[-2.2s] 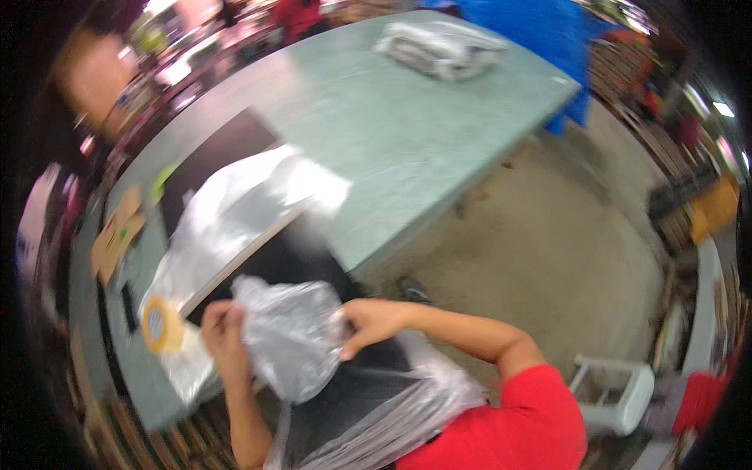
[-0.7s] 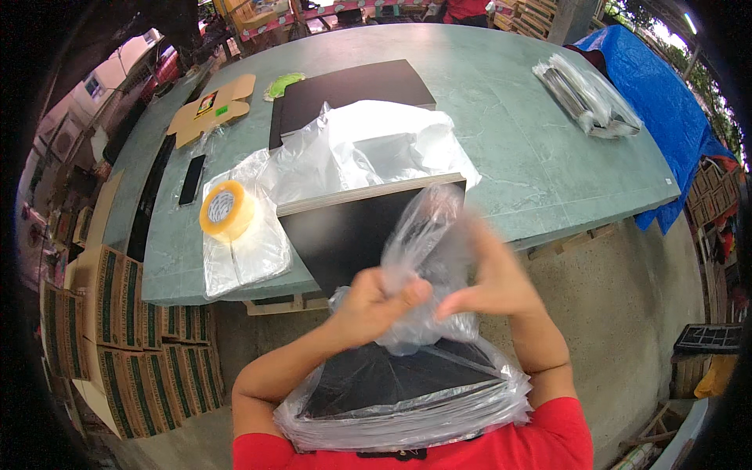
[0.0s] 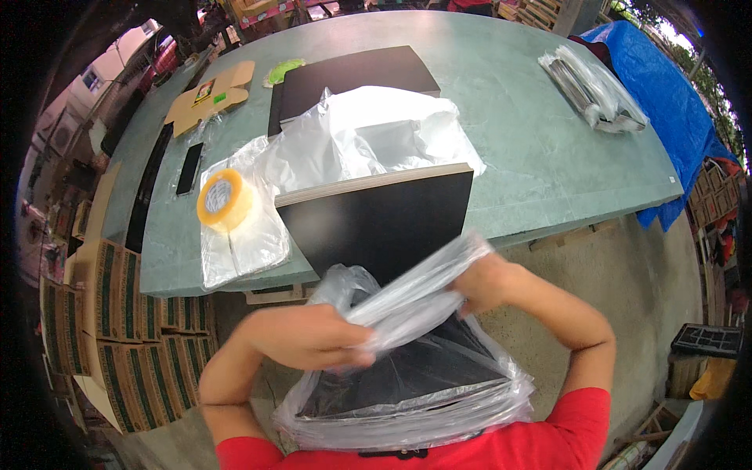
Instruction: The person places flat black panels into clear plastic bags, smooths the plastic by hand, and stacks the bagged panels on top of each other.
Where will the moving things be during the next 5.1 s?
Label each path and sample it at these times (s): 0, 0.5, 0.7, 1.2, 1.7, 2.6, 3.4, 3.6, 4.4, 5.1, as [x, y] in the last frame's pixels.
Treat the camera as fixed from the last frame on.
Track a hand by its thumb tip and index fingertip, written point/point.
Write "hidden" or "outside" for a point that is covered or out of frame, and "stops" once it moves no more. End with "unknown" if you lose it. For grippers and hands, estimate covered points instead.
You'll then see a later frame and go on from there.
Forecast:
clear plastic bag: [411, 296] [346, 245] [370, 226] [383, 307] [396, 324] [394, 364] stops
clear plastic bag: [344, 286] [311, 296] [308, 303] [271, 340] [313, 302] [404, 270] [399, 268] [372, 264] [420, 279] [419, 244]
black panel with white back: [376, 221] [376, 221] [372, 238] [383, 303] [397, 325] [394, 364] stops
left hand: [357, 358]/[349, 348] [246, 231]/[238, 232] [271, 243]/[272, 201] [272, 320]/[284, 295] [340, 309]/[329, 305] [386, 254]/[392, 232] [411, 295]/[396, 297] [281, 261]/[279, 266] [379, 292]/[386, 284] [326, 301]/[324, 302]
right hand: [455, 308]/[439, 283] [473, 237]/[450, 214] [491, 207]/[473, 166] [491, 277]/[476, 262] [452, 291]/[450, 290] [393, 287]/[383, 256] [417, 261]/[416, 275] [463, 247]/[461, 260] [418, 285]/[418, 283] [507, 200]/[506, 176]

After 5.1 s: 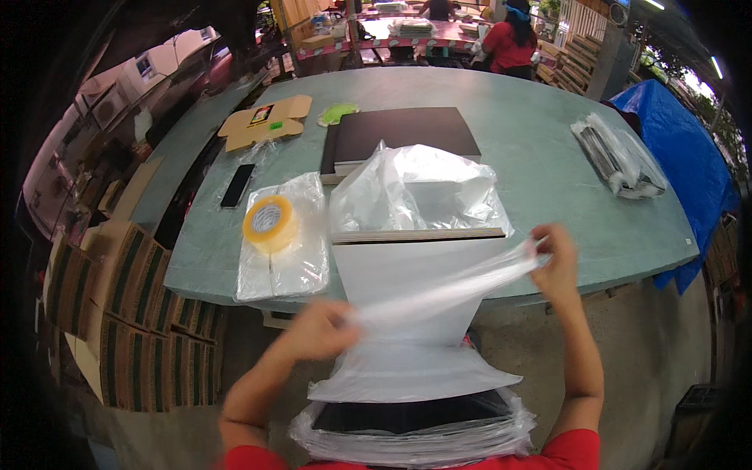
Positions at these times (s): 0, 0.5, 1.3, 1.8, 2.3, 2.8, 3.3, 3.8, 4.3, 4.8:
clear plastic bag: [444, 291] [418, 302] [425, 397] stops
clear plastic bag: hidden hidden hidden hidden hidden hidden hidden hidden [436, 186] [345, 114]
black panel with white back: [411, 276] [418, 307] [412, 378] [424, 396] stops
left hand: [354, 333]/[351, 334] [307, 314]/[317, 285] [355, 389]/[368, 380] [379, 354]/[381, 346] [405, 298]/[403, 281] [401, 225]/[401, 219] [418, 212]/[411, 210] [411, 228]/[402, 220] [412, 166]/[410, 163] [307, 91]/[320, 94]
right hand: [523, 259]/[523, 238] [512, 304]/[504, 279] [436, 393]/[417, 393] [632, 462]/[620, 465] [634, 466]/[639, 451] [411, 390]/[385, 383] [410, 387]/[382, 380] [406, 387]/[379, 381] [403, 384]/[379, 379] [398, 388]/[376, 380]

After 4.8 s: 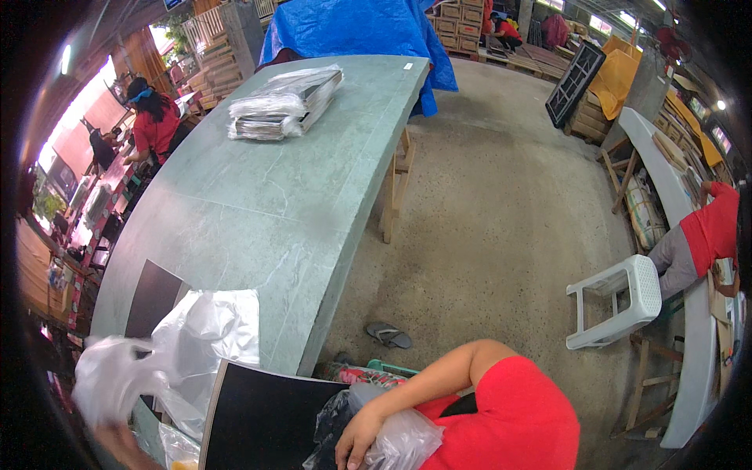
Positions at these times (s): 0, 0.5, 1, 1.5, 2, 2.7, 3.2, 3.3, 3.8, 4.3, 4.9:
clear plastic bag: [112, 378] outside [266, 433] [267, 439] [277, 418] [292, 432] [289, 464] [289, 466] [289, 463] [259, 460] [294, 456]
left hand: [89, 398]/[93, 386] [267, 459]/[272, 456] [232, 457]/[237, 446] outside [264, 444]/[258, 441] [288, 437]/[283, 436] outside [262, 463]/[259, 462] outside outside outside
right hand: outside [297, 462]/[272, 452] [282, 392]/[278, 388] [284, 423]/[286, 419] [256, 417]/[265, 426] [273, 408]/[277, 417] [283, 418]/[290, 420] [275, 430]/[283, 432] [279, 420]/[282, 418] [290, 434]/[291, 432] [298, 444]/[308, 454]

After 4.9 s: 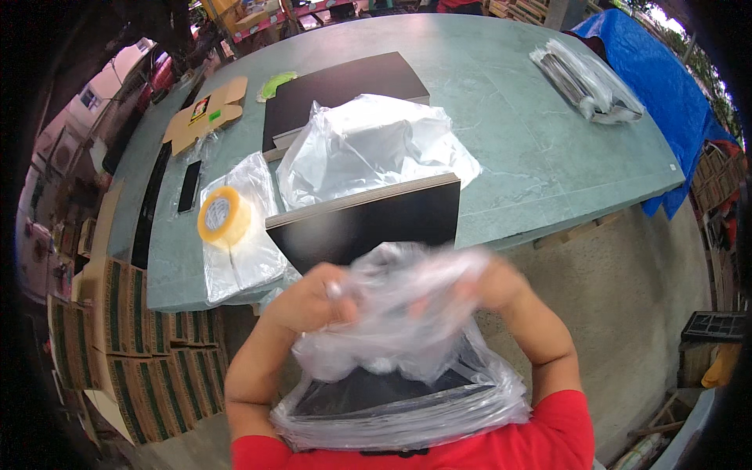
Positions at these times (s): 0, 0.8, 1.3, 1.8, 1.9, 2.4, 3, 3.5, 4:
clear plastic bag: [394, 308] [412, 297] [334, 244] [369, 284] [371, 319] [397, 318] [404, 370] [392, 369] [392, 369]
clear plastic bag: hidden [283, 281] [276, 326] [276, 323] [278, 322] [287, 317] [294, 314] [350, 298] [390, 287]
black panel with white back: [370, 223] [370, 223] [359, 242] [367, 284] [368, 319] [397, 318] [404, 370] [392, 369] [392, 369]
left hand: [351, 303]/[357, 309] [336, 350]/[335, 344] [243, 255]/[242, 224] [268, 297]/[272, 267] [275, 325]/[279, 291] [341, 308]/[337, 304] [387, 297]/[384, 297] [343, 240]/[353, 255] [355, 276]/[349, 275]
right hand: [452, 310]/[429, 323] [484, 276]/[479, 268] [465, 234]/[437, 201] [504, 262]/[491, 245] [508, 296]/[497, 282] [456, 283]/[460, 282] [405, 322]/[402, 314] [378, 316]/[382, 313] [382, 300]/[387, 283]

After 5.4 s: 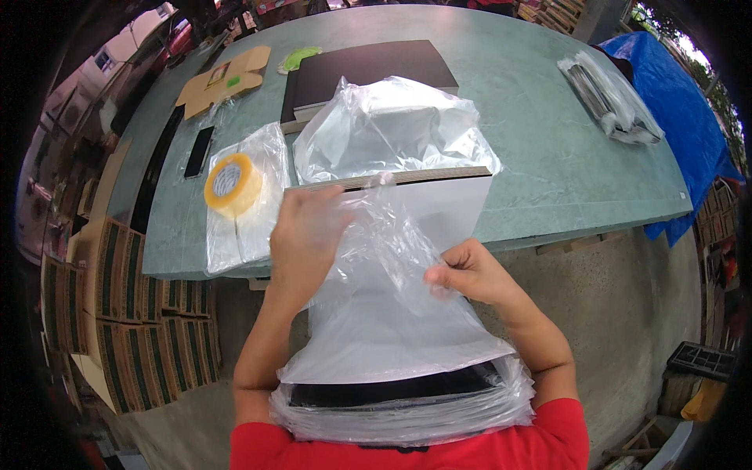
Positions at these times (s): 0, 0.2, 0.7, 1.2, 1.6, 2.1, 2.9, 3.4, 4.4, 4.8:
clear plastic bag: [382, 247] [403, 243] [344, 270] [379, 284] [434, 290] [422, 269] [395, 246] [399, 327] [406, 367] [406, 367]
clear plastic bag: hidden hidden hidden hidden [318, 289] [281, 276] [285, 294] [318, 287] [411, 279] [384, 277]
black panel with white back: [429, 217] [429, 217] [429, 217] [429, 217] [429, 217] [429, 217] [396, 260] [399, 327] [406, 367] [406, 367]
left hand: [339, 215]/[333, 205] [361, 263]/[352, 257] [346, 276]/[333, 262] [357, 247]/[376, 257] [370, 326]/[371, 317] [342, 321]/[341, 318] [278, 244]/[287, 221] [336, 298]/[340, 294] [391, 236]/[392, 230] [377, 232]/[370, 232]
right hand: [427, 285]/[425, 283] [439, 282]/[441, 286] [437, 279]/[435, 276] [427, 330]/[400, 321] [461, 304]/[466, 292] [476, 278]/[472, 263] [521, 256]/[511, 229] [448, 285]/[450, 285] [420, 280]/[416, 257] [447, 296]/[440, 280]

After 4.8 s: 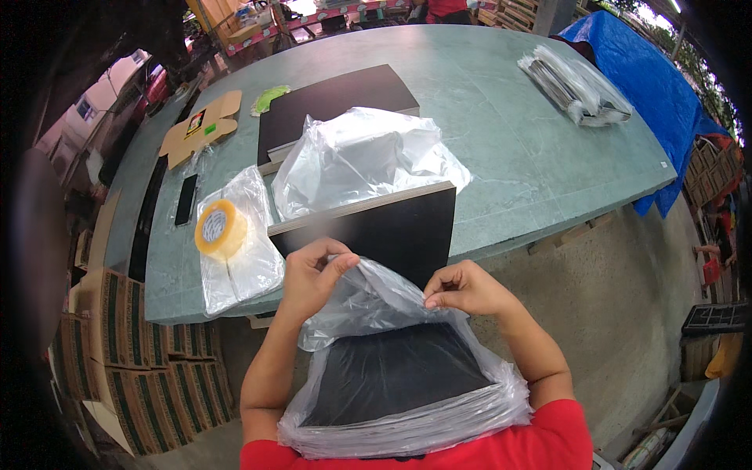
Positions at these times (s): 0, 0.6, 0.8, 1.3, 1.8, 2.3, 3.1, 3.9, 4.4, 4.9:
clear plastic bag: [367, 300] [365, 271] [398, 290] [383, 300] [326, 305] [384, 312] [408, 271] [372, 291] [403, 348] [406, 379]
clear plastic bag: hidden hidden hidden hidden hidden hidden [300, 320] [275, 333] [296, 326] [282, 346]
black panel with white back: [378, 235] [378, 235] [378, 235] [378, 235] [378, 235] [378, 235] [378, 235] [369, 291] [402, 348] [405, 379]
left hand: [353, 259]/[347, 260] [405, 302]/[391, 298] [349, 324]/[345, 329] [377, 306]/[372, 303] [408, 331]/[397, 309] [362, 291]/[368, 299] [336, 353]/[325, 349] [275, 316]/[276, 290] [337, 326]/[334, 324] [368, 341]/[364, 329]
right hand: [430, 309]/[423, 296] [419, 291]/[424, 299] [483, 243]/[469, 252] [407, 281]/[411, 292] [416, 317]/[412, 293] [421, 299]/[405, 307] [477, 214]/[475, 197] [497, 269]/[484, 248] [450, 300]/[450, 299] [424, 332]/[418, 323]

